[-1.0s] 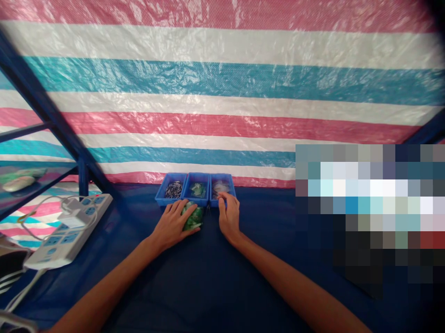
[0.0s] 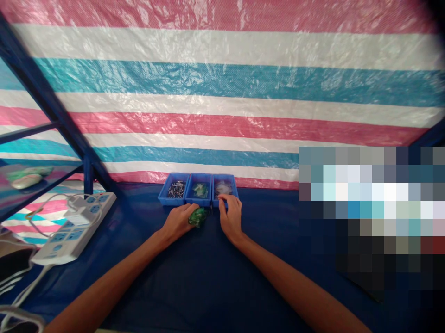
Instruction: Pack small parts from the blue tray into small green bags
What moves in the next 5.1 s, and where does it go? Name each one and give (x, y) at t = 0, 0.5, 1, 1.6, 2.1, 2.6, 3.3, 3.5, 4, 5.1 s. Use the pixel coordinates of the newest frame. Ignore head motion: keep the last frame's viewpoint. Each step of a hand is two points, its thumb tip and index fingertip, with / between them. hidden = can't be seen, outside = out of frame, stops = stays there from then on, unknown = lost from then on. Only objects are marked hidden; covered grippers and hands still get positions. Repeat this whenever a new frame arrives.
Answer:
bunch of small green bags: (197, 217) (197, 176) (203, 186) (202, 187) (204, 186) (200, 186) stops
left hand: (194, 221)/(200, 211) (196, 182)/(197, 170) (206, 189)/(207, 176) (201, 185)/(201, 176) (203, 190)/(208, 182) (192, 197)/(199, 197) (200, 212)/(204, 203) (201, 214)/(204, 208) (195, 206)/(197, 205) (196, 206)/(197, 209)
right hand: (223, 202)/(218, 198) (222, 201)/(218, 199) (213, 209)/(212, 210) (207, 213)/(213, 214) (212, 213)/(214, 215) (211, 217)/(212, 219) (211, 210)/(209, 210) (209, 211)/(207, 210) (209, 209)/(206, 207) (208, 208)/(207, 207)

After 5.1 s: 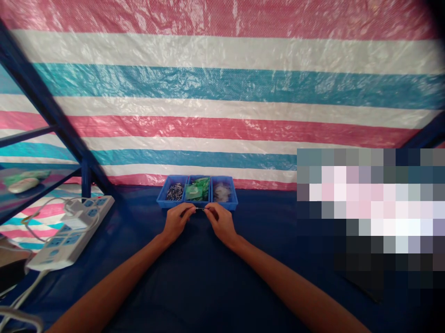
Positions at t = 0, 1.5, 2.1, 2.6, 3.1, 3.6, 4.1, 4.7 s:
left hand: (195, 209)/(196, 211) (197, 212)/(198, 210) (197, 213)/(198, 207) (195, 210)/(195, 216) (172, 191)/(170, 190) (178, 196)/(179, 198) (197, 210)/(200, 205) (199, 213)/(201, 211)

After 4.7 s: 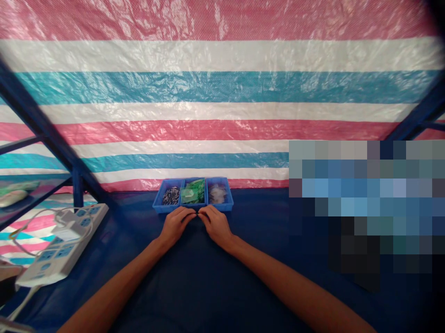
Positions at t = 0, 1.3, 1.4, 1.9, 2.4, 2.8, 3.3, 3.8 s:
left hand: (194, 216)/(197, 214) (189, 214)/(191, 216) (191, 215)/(192, 214) (188, 214)/(190, 209) (191, 214)/(194, 207) (189, 214)/(194, 211) (190, 216)/(193, 209) (186, 213)/(188, 213)

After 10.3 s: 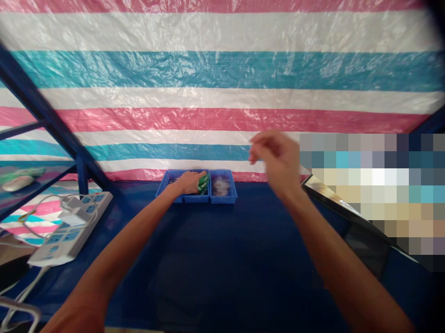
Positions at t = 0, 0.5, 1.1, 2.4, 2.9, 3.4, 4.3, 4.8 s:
bunch of small green bags: (202, 183) (200, 169) (195, 215) (176, 219) stops
bunch of small clear bags: (221, 186) (219, 188) hidden (204, 221) stops
small pale green bag: hidden (199, 187) (199, 187) (199, 187) (200, 186) (200, 187) (201, 187) (198, 176)
left hand: (201, 191)/(207, 177) (200, 177)/(202, 164) (191, 220)/(199, 206) (182, 193)/(186, 181) (198, 192)/(202, 184) (196, 188)/(199, 184) (196, 187)/(203, 183) (193, 175)/(197, 170)
right hand: (246, 153)/(240, 148) (219, 194)/(215, 183) (219, 187)/(215, 179) (204, 213)/(202, 194) (220, 184)/(219, 182) (220, 186)/(219, 182) (207, 204)/(204, 201) (211, 266)/(208, 221)

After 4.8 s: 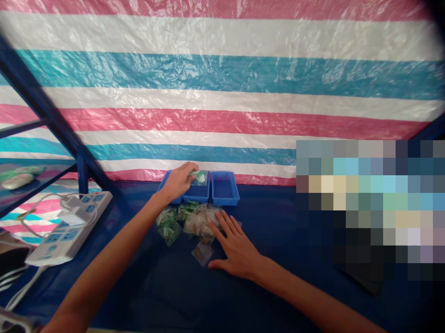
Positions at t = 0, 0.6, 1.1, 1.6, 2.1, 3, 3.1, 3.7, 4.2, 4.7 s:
bunch of small green bags: (175, 220) (181, 216) (181, 220) (187, 217) (186, 217) (180, 220) stops
blue tray of screws: (168, 183) (168, 183) (168, 183) (168, 183) (168, 183) (168, 183) (168, 183) (171, 171) (209, 188) (209, 194)
left hand: (195, 176)/(199, 171) (185, 226)/(189, 205) (193, 243)/(193, 211) (194, 234)/(198, 209) (196, 236)/(197, 207) (176, 210)/(184, 196) (170, 202)/(177, 190) (170, 190)/(170, 188) (206, 217)/(211, 210) (216, 221)/(190, 190)
right hand: (210, 269)/(208, 223) (211, 249)/(222, 213) (202, 240)/(214, 211) (208, 234)/(212, 206) (208, 232)/(211, 208) (209, 229)/(207, 209) (208, 229)/(207, 209) (215, 213)/(214, 199) (213, 183)/(215, 176) (207, 191)/(218, 172)

